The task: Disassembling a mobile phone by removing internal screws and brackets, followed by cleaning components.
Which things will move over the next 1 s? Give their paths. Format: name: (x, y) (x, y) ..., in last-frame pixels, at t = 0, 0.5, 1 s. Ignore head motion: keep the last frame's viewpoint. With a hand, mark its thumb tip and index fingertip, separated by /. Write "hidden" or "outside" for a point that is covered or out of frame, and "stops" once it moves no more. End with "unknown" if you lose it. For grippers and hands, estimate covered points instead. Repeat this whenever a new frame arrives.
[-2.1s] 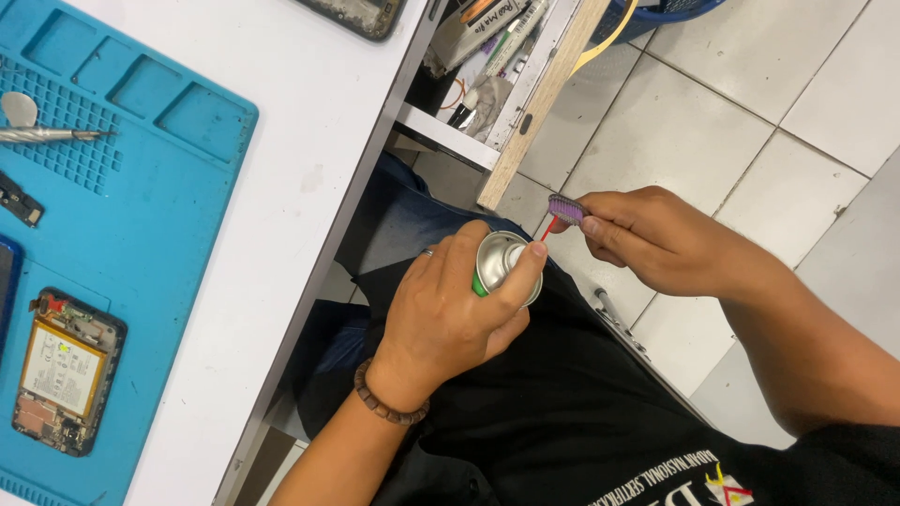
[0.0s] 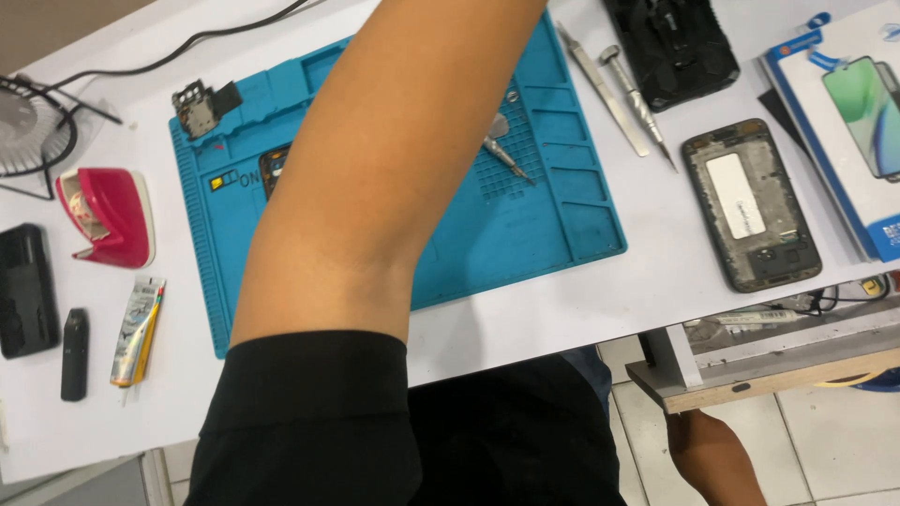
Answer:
small brush with purple bristles: hidden (714, 444) (461, 288)
right hand: (675, 416)/(685, 439) (704, 461)/(668, 444) (476, 308)/(481, 330)

